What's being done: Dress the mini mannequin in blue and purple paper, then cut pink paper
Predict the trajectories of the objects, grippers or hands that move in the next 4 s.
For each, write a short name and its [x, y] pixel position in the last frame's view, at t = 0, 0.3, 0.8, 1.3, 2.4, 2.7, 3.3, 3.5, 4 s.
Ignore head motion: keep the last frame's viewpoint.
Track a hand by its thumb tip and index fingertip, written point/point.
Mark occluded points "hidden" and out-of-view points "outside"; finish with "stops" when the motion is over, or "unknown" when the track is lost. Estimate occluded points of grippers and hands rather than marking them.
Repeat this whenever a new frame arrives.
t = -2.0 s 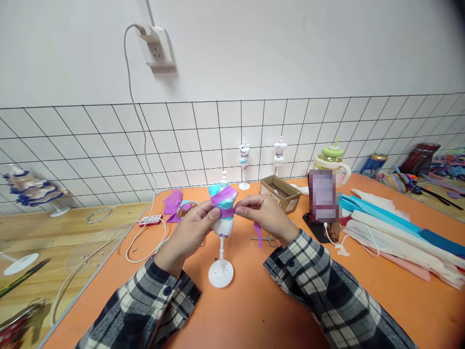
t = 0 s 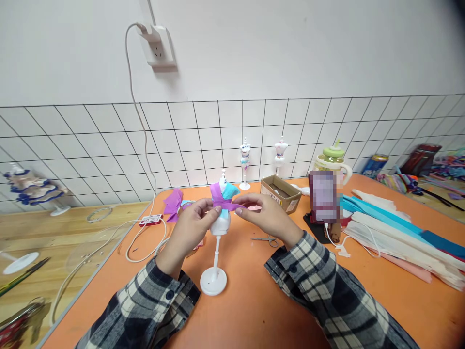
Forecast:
mini mannequin with blue and purple paper top: [221, 217] [221, 216] [192, 228] [201, 275] [211, 294] [216, 298] [222, 282] [231, 273] [231, 273]
purple paper strip: [232, 206] [229, 208] [169, 251] [177, 261] [190, 273] [200, 274] [250, 318] stops
small metal scissors: [266, 239] [266, 239] [266, 239] [266, 239] [263, 251] [262, 252] [265, 245] [264, 240] [259, 236]
left hand: [223, 207]/[224, 205] [223, 207]/[222, 207] [191, 222]/[198, 217] [206, 256]/[210, 264] [217, 275]/[221, 281] [226, 283]/[225, 292] [230, 270]/[234, 264] [226, 294]/[240, 258] [237, 302]/[250, 281]
right hand: [235, 208]/[234, 207] [232, 210]/[238, 219] [256, 234]/[258, 231] [269, 246]/[271, 239] [276, 259]/[269, 253] [282, 258]/[274, 260] [280, 251]/[273, 252] [273, 250]/[267, 248] [262, 248]/[262, 244]

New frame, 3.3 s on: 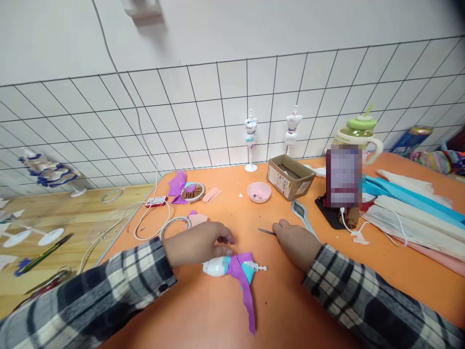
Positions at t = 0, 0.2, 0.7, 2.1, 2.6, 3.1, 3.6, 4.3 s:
mini mannequin with blue and purple paper top: [221, 266] [230, 259] stops
purple paper strip: [248, 302] [248, 302] [248, 302] [220, 260] [218, 258] [219, 256] stops
small metal scissors: [268, 232] [267, 226] [260, 222] [247, 241] [245, 244] [247, 247] stops
left hand: [229, 255]/[235, 249] [223, 280]/[239, 244] [236, 285]/[251, 266] [217, 247]/[224, 249] [218, 241]/[224, 247] stops
right hand: [285, 235]/[278, 236] [278, 234]/[272, 232] [265, 232]/[266, 228] [259, 264]/[255, 244] [253, 262]/[248, 247] [250, 261]/[248, 249] stops

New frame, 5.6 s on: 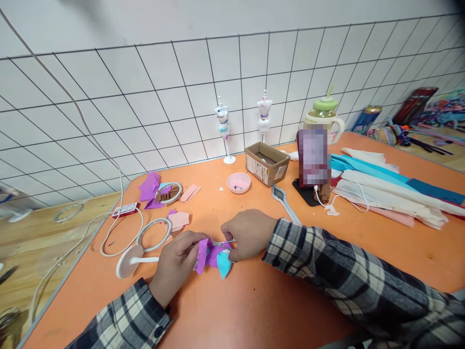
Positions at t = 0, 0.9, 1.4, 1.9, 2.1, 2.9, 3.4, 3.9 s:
right hand: [232, 259]/[231, 242] [230, 261]/[232, 244] [237, 255]/[236, 247] [233, 268]/[235, 245] [230, 265]/[231, 244] [234, 260]/[235, 246] [235, 258]/[235, 246] [231, 269]/[233, 246]

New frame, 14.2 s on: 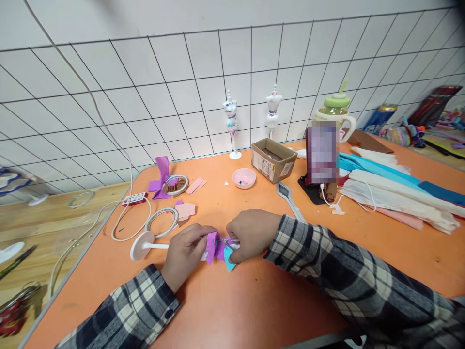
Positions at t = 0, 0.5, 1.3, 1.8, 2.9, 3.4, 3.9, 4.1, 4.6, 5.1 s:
purple paper strip: [211, 247] [211, 248] [211, 248] [211, 249] [196, 242] [205, 237] [208, 198] [207, 195] [203, 210] [205, 211]
small metal scissors: [229, 242] [229, 242] [228, 240] [228, 240] hidden [235, 208] hidden hidden hidden hidden
thin white tape roll: [161, 223] [161, 223] [161, 223] [161, 223] [161, 223] [161, 223] [163, 219] [163, 218] [191, 204] [185, 192]
left hand: [207, 233]/[216, 236] [207, 233]/[216, 236] [208, 234]/[217, 236] [207, 234]/[216, 237] [191, 232]/[196, 232] [199, 240]/[199, 244] unknown
right hand: [233, 262]/[240, 244] [235, 257]/[238, 244] [232, 257]/[237, 243] [235, 257]/[237, 240] [233, 217]/[225, 203] [203, 241]/[200, 224] [210, 196]/[208, 197] [213, 199]/[209, 201] [209, 208]/[200, 210] [202, 195]/[194, 185]

